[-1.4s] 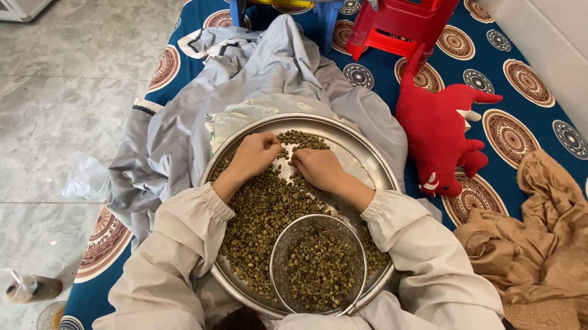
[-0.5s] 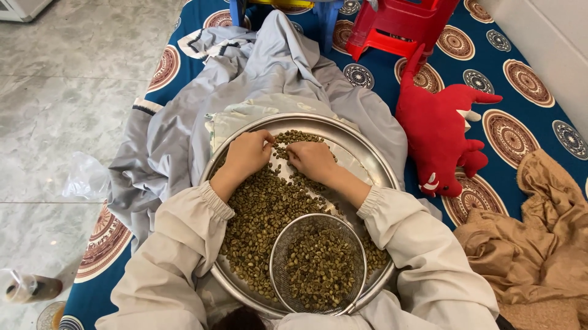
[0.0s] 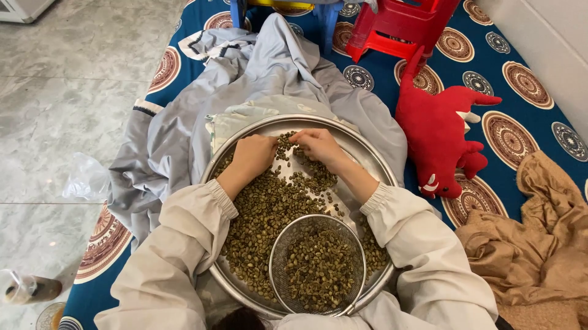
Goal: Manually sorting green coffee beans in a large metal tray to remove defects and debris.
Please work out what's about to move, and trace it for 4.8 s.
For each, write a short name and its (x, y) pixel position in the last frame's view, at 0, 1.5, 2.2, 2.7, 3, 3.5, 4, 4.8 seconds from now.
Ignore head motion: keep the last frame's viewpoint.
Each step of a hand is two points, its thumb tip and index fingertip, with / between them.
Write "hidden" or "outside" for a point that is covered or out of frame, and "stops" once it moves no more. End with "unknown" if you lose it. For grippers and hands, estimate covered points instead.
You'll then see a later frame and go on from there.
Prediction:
left hand: (272, 144)/(274, 143) (266, 146)/(266, 145) (268, 131)/(264, 129) (284, 134)/(288, 130) (281, 139)/(286, 138) (276, 126)/(279, 131) (280, 138)/(282, 142) (289, 152)/(286, 149)
right hand: (300, 139)/(292, 141) (303, 123)/(295, 131) (298, 130)/(292, 123) (296, 141)/(297, 137) (299, 131)/(298, 133) (307, 132)/(301, 132) (297, 145)/(289, 142) (324, 124)/(317, 124)

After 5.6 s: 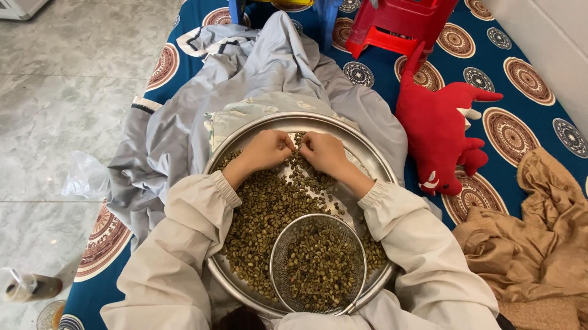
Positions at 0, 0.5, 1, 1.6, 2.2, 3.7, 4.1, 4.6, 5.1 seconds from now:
left hand: (287, 152)/(290, 154) (291, 161)/(290, 160) (291, 156)/(286, 153) (278, 138)/(286, 143) (281, 139)/(288, 139) (280, 143)/(285, 148) (287, 149)/(297, 149) (302, 180)/(300, 176) (285, 157)/(284, 154)
right hand: (302, 147)/(305, 145) (314, 146)/(304, 143) (308, 147)/(309, 144) (310, 151)/(301, 149) (302, 146)/(295, 143) (296, 144)/(295, 139) (331, 141)/(320, 138) (312, 175)/(314, 169) (303, 169)/(298, 164)

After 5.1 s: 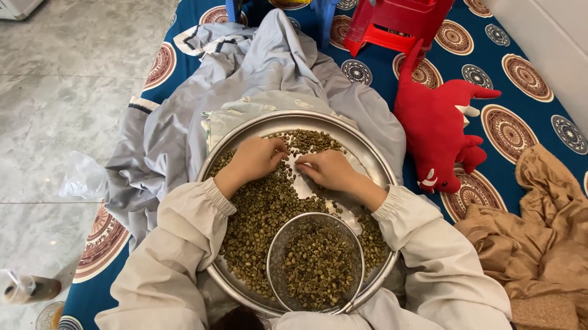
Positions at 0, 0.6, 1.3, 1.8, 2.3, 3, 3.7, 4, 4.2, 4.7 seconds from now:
left hand: (282, 155)/(282, 152) (279, 160)/(280, 160) (282, 163)/(281, 159) (287, 147)/(287, 142) (272, 127)/(276, 140) (287, 159)/(288, 159) (301, 164)/(306, 162) (297, 161)/(301, 161) (297, 162)/(298, 163) (280, 133)/(281, 142)
right hand: (301, 166)/(296, 162) (301, 143)/(296, 143) (296, 153)/(291, 148) (316, 134)/(313, 136) (294, 152)/(289, 149) (335, 131)/(330, 134) (327, 141)/(323, 146) (326, 144)/(318, 148) (316, 156)/(309, 150) (309, 156)/(304, 146)

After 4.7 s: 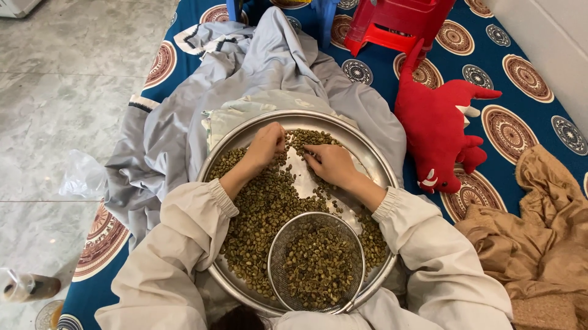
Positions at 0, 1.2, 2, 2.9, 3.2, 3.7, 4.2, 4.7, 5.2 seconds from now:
left hand: (281, 132)/(281, 141) (290, 157)/(290, 156) (271, 127)/(277, 135) (283, 147)/(287, 145) (281, 147)/(285, 147) (286, 154)/(289, 151) (289, 148)/(286, 145) (274, 137)/(278, 144) (283, 162)/(285, 160)
right hand: (310, 155)/(305, 146) (309, 160)/(307, 156) (311, 151)/(306, 149) (308, 146)/(300, 144) (300, 145)/(293, 143) (299, 150)/(296, 149) (301, 149)/(299, 146) (299, 154)/(294, 151) (297, 157)/(296, 153)

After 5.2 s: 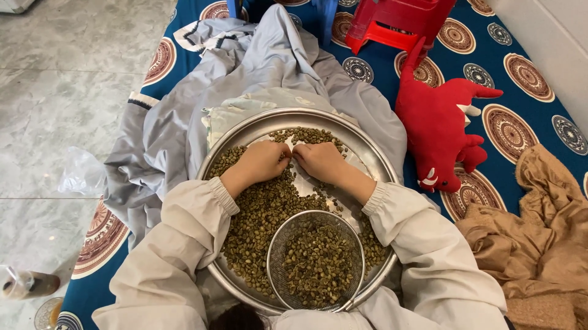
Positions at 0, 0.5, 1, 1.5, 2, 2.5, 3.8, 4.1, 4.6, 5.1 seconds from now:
left hand: (283, 161)/(286, 158) (286, 161)/(287, 160) (289, 153)/(285, 150) (267, 137)/(268, 135) (271, 141)/(279, 149) (272, 155)/(276, 152) (273, 147)/(269, 152) (272, 147)/(270, 154) (274, 150)/(282, 161) (285, 184)/(286, 185)
right hand: (297, 156)/(297, 152) (320, 134)/(314, 132) (299, 153)/(297, 149) (317, 140)/(311, 138) (292, 166)/(285, 162) (300, 133)/(300, 141) (296, 181)/(286, 177) (297, 176)/(287, 172) (296, 182)/(290, 181) (301, 190)/(295, 184)

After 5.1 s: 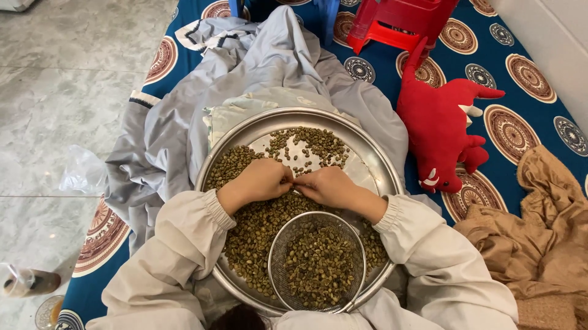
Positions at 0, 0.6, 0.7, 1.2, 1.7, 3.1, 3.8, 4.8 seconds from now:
left hand: (286, 183)/(287, 184) (289, 174)/(285, 173) (290, 166)/(286, 164) (288, 164)/(287, 162) (284, 168)/(285, 165) (245, 133)/(248, 133) (324, 263)/(353, 263) (277, 149)/(270, 138)
right hand: (303, 189)/(296, 183) (301, 174)/(294, 172) (313, 157)/(309, 164) (302, 163)/(301, 168) (306, 174)/(304, 170) (318, 217)/(312, 221) (370, 320)/(328, 318) (342, 159)/(336, 155)

